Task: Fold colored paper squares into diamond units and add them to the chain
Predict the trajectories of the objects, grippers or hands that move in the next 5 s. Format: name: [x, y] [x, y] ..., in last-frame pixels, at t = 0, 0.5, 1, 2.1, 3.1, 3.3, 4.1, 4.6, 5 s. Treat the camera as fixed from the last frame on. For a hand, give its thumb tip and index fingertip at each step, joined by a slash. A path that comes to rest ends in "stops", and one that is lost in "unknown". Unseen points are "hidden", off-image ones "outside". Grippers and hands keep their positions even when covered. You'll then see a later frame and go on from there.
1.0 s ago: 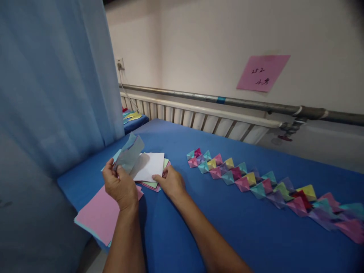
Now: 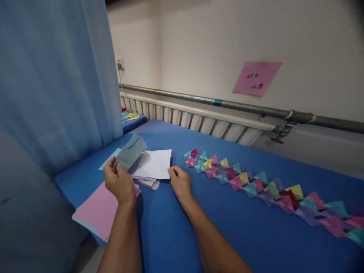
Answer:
pink patterned paper square with white back: [154, 165] hidden hidden hidden outside [308, 262] outside outside outside
magenta paper square: hidden [213, 217] [234, 266] [229, 261] [153, 207] stops
bunch of light blue paper squares: [130, 152] [149, 159] [146, 163] stops
left hand: [119, 164]/[114, 156] [139, 167]/[140, 159] [170, 197]/[172, 188] [214, 247]/[200, 230] [163, 214]/[151, 194] [213, 253]/[194, 205] outside outside/[216, 261] outside
right hand: [171, 169]/[167, 173] [248, 243]/[238, 240] outside outside outside/[293, 272] outside outside outside outside

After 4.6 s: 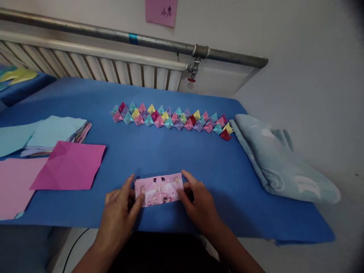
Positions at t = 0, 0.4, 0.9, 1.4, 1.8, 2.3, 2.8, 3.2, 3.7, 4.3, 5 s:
pink patterned paper square with white back: [159, 190] [161, 189] [163, 204] [160, 204] [158, 199] [158, 199] [157, 200] [156, 200] [155, 207] [166, 221] [163, 207]
left hand: [142, 193]/[135, 174] [144, 197]/[154, 189] [163, 226]/[167, 210] [162, 222]/[167, 216] [163, 217]/[166, 214] [159, 212]/[159, 212] [159, 210]/[158, 211] [153, 214]/[164, 206] [156, 232]/[163, 221] [149, 217]/[153, 205] [158, 230]/[165, 212]
right hand: [181, 188]/[179, 173] [179, 190]/[173, 185] [181, 231]/[176, 206] [185, 214]/[177, 209] [182, 206]/[181, 206] [180, 201]/[183, 204] [180, 200]/[183, 204] [180, 201]/[183, 201] [178, 231]/[175, 221] [164, 188]/[166, 196] [175, 233]/[169, 222]

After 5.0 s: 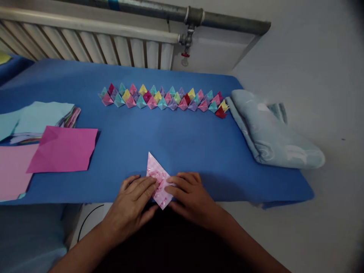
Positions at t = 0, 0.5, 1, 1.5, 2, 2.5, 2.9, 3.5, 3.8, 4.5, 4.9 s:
pink patterned paper square with white back: [159, 181] [159, 177] [159, 175] [158, 174] [158, 175] [158, 175] [154, 182] [138, 195] [135, 205] [140, 242] [142, 229]
left hand: [155, 200]/[161, 185] [153, 192]/[158, 188] [153, 186]/[153, 187] [154, 185]/[152, 186] [154, 184]/[150, 186] [143, 190]/[159, 181] [142, 202]/[153, 192] [135, 208]/[135, 212] [124, 216]/[129, 219] [127, 235]/[129, 244] [123, 225]/[128, 209]
right hand: [171, 202]/[165, 193] [180, 186]/[177, 186] [179, 182]/[179, 185] [179, 181]/[180, 185] [179, 182]/[181, 185] [181, 182]/[176, 179] [166, 189]/[165, 181] [153, 198]/[156, 199] [152, 221]/[147, 218] [142, 228]/[129, 233] [147, 220]/[135, 225]

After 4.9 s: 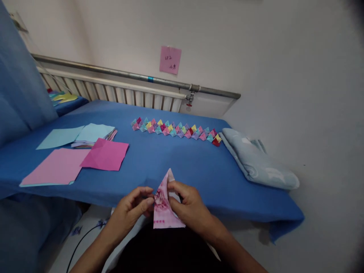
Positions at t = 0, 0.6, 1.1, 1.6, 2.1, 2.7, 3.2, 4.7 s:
pink patterned paper square with white back: [165, 205] [159, 188] [163, 186] [164, 191] [162, 190] [162, 197] [162, 196] [160, 207]
left hand: [153, 198]/[153, 195] [156, 183]/[157, 178] [158, 184]/[160, 176] [154, 188]/[159, 182] [154, 188]/[160, 181] [159, 191]/[162, 185] [158, 188]/[158, 176] [159, 186]/[156, 196]
right hand: [169, 197]/[162, 199] [168, 184]/[160, 171] [167, 180]/[162, 174] [166, 183]/[159, 175] [170, 188]/[161, 172] [170, 191]/[163, 188] [165, 193]/[159, 187] [165, 195]/[168, 203]

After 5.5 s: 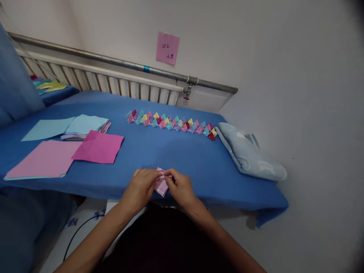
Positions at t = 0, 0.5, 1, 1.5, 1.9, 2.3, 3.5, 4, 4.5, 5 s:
left hand: [155, 177]/[162, 176] [149, 187]/[159, 179] [153, 184]/[157, 182] [150, 181]/[151, 183] [150, 179]/[149, 182] [150, 178]/[149, 181] [152, 183]/[163, 182] [142, 188]/[156, 183] [151, 187]/[155, 184] [151, 180]/[152, 181]
right hand: [166, 176]/[162, 177] [171, 188]/[164, 182] [168, 185]/[164, 180] [170, 180]/[167, 181] [168, 176]/[169, 180] [168, 175]/[169, 180] [173, 177]/[171, 175] [163, 191]/[156, 185] [162, 183]/[157, 184] [161, 179]/[160, 182]

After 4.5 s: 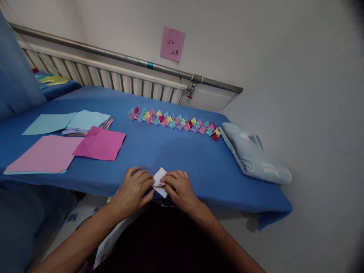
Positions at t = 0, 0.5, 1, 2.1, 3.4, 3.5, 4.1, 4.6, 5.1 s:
pink patterned paper square with white back: [160, 183] [160, 182] [160, 182] [162, 183] [162, 180] [160, 178] [163, 170] [164, 171] [166, 172]
left hand: [153, 186]/[157, 184] [153, 179]/[154, 180] [154, 177]/[152, 179] [150, 189]/[162, 179] [152, 177]/[151, 175] [153, 176]/[149, 174] [160, 171]/[154, 164] [161, 172]/[157, 171] [158, 168]/[158, 174]
right hand: [164, 183]/[159, 183] [164, 178]/[162, 181] [164, 176]/[164, 180] [165, 179]/[159, 170] [184, 168]/[180, 163] [183, 168]/[179, 163] [164, 173]/[159, 169] [168, 172]/[164, 174] [171, 171]/[169, 176]

